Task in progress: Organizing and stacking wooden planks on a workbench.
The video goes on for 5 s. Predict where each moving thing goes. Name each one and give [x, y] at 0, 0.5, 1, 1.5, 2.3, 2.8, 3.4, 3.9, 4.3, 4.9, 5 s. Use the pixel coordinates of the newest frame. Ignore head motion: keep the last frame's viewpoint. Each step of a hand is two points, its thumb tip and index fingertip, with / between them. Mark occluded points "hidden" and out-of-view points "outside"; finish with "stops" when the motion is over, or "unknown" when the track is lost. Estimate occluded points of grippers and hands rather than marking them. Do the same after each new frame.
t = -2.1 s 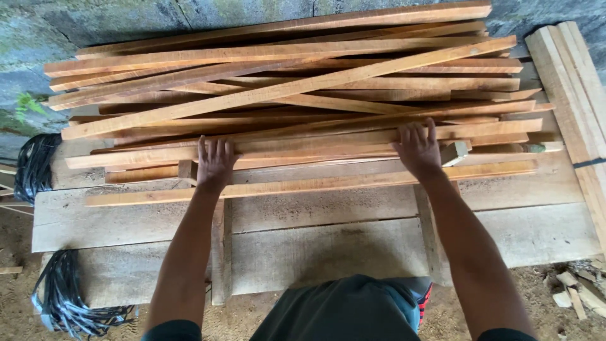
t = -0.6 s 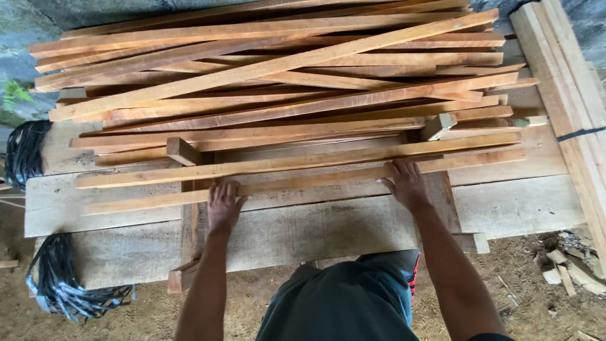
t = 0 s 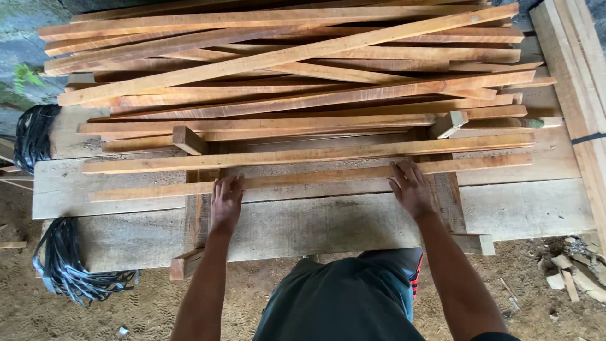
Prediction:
reddish-orange wooden plank: [311, 177] [310, 168] stops
left hand: [244, 191]/[242, 178] [239, 182]/[238, 178] [243, 182]/[240, 175] [241, 178]/[235, 173] [241, 173]/[239, 169] [238, 175]/[242, 167] [237, 175]/[240, 169] [243, 179]/[243, 169] [247, 178]/[240, 167] [262, 168]/[247, 161] [252, 166]/[244, 161]
right hand: [387, 179]/[390, 165] [386, 168]/[389, 160] [383, 166]/[389, 157] [392, 162]/[389, 158] [390, 169]/[390, 156] [392, 166]/[389, 156] [393, 165]/[390, 160] [386, 169]/[388, 161] [381, 164]/[396, 141] [365, 161]/[381, 153] [365, 159]/[381, 153]

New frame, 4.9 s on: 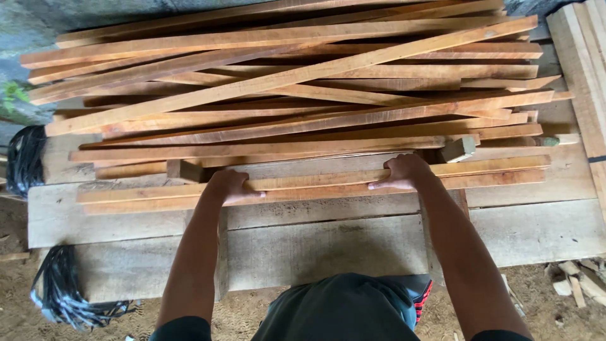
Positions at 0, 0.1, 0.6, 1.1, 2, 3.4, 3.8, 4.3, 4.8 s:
pale yellow wooden plank with angled tip: [294, 76] [294, 76] [294, 76] [294, 76] [294, 76] [296, 110] [308, 140] [305, 160] [310, 147]
left hand: [262, 196]/[246, 186] [251, 192]/[244, 185] [251, 180]/[241, 184] [250, 178]/[236, 186] [249, 116]/[243, 105] [231, 129]/[219, 111] [226, 146]/[219, 141] [253, 174]/[233, 156] [245, 163]/[233, 150]
right hand: [370, 188]/[387, 177] [370, 187]/[387, 176] [373, 174]/[389, 176] [371, 172]/[386, 177] [364, 101]/[374, 91] [383, 110]/[395, 87] [404, 131]/[410, 127] [394, 162]/[405, 146] [405, 145]/[409, 131]

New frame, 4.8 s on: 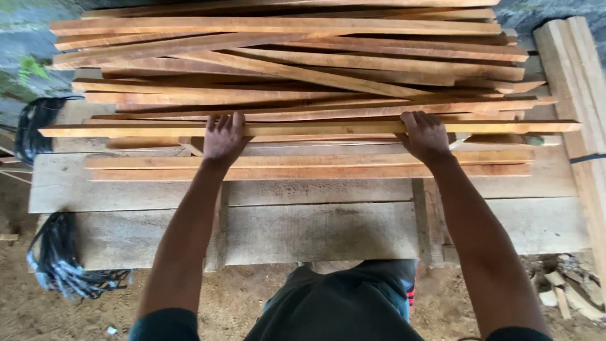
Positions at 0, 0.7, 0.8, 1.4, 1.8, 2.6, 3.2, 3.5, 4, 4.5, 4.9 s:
pale yellow wooden plank with angled tip: [311, 128] [301, 133] [301, 128] [293, 130] [294, 129] [310, 129] [311, 131] [304, 128] [310, 131] [293, 126] [292, 120]
left hand: [249, 137]/[239, 121] [262, 141]/[244, 126] [259, 129]/[243, 124] [255, 115]/[244, 129] [256, 111]/[245, 122] [255, 116]/[245, 125] [258, 118]/[246, 126] [258, 114]/[244, 130] [262, 120]/[250, 132] [256, 115]/[240, 128] [255, 109]/[232, 126]
right hand: [398, 133]/[402, 118] [386, 137]/[395, 127] [387, 125]/[399, 127] [377, 118]/[395, 132] [378, 115]/[394, 131] [379, 115]/[395, 131] [369, 116]/[389, 132] [367, 109]/[382, 119] [373, 114]/[395, 137] [366, 110]/[388, 131] [369, 103]/[389, 122]

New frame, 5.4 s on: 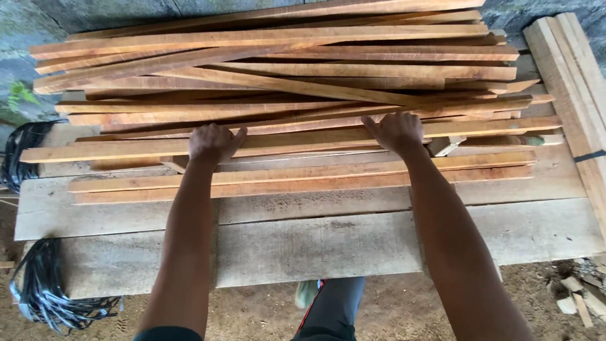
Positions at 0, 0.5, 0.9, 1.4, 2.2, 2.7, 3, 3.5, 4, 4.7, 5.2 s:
pale yellow wooden plank with angled tip: [295, 141] [296, 142] [295, 141] [295, 142] [287, 142] [291, 138] [281, 140] [284, 139] [286, 142] [282, 145] [274, 144]

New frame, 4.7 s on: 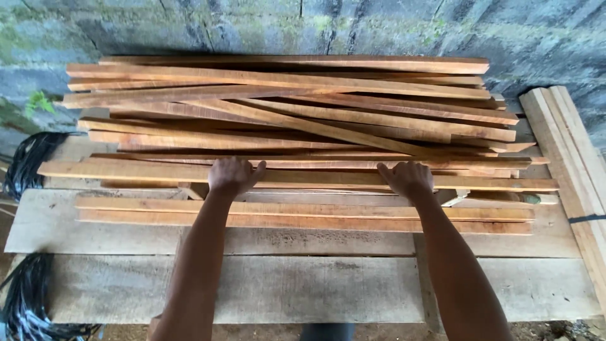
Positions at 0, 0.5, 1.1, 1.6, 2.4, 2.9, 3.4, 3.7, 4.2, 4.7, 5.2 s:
pale yellow wooden plank with angled tip: [300, 178] [292, 177] [296, 175] [312, 177] [303, 182] [308, 180] [313, 188] [319, 220] [316, 235] [318, 238] [321, 235]
left hand: [263, 167]/[245, 183] [262, 166]/[243, 179] [262, 161]/[242, 176] [264, 166]/[244, 183] [263, 171]/[244, 188] [261, 171]/[244, 186] [262, 196]/[245, 188] [260, 222]/[248, 209] [265, 243]/[257, 229] [256, 244]/[259, 217] [260, 236]/[256, 219]
right hand: [378, 166]/[396, 187] [376, 165]/[394, 186] [380, 163]/[394, 186] [377, 168]/[393, 187] [372, 177]/[392, 194] [377, 182]/[395, 190] [385, 200]/[391, 184] [387, 222]/[396, 208] [381, 246]/[387, 228] [385, 246]/[386, 219] [388, 244]/[395, 223]

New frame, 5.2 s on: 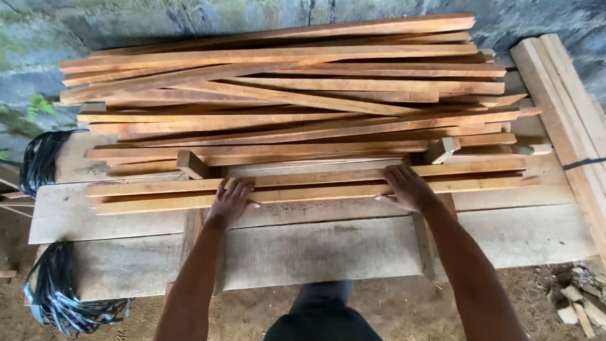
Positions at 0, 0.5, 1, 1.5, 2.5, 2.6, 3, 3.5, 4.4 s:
golden-brown wooden plank: [307, 178] [309, 182] [305, 176] [304, 180] [310, 178] [310, 178] [306, 173] [303, 174] [294, 181]
pale yellow wooden plank with angled tip: [314, 194] [315, 196] [311, 188] [310, 192] [314, 196] [316, 194] [312, 187] [308, 189] [299, 194]
left hand: [258, 201]/[252, 186] [261, 205]/[247, 183] [262, 198]/[248, 176] [261, 201]/[251, 176] [260, 206]/[253, 193] [256, 203]/[249, 188] [260, 199]/[250, 172] [265, 203]/[258, 176] [263, 207]/[257, 180]
right hand: [380, 196]/[384, 176] [386, 197]/[384, 172] [370, 194]/[375, 162] [371, 189]/[378, 167] [382, 196]/[386, 183] [377, 194]/[384, 178] [374, 191]/[378, 164] [370, 190]/[376, 164] [368, 197]/[374, 170]

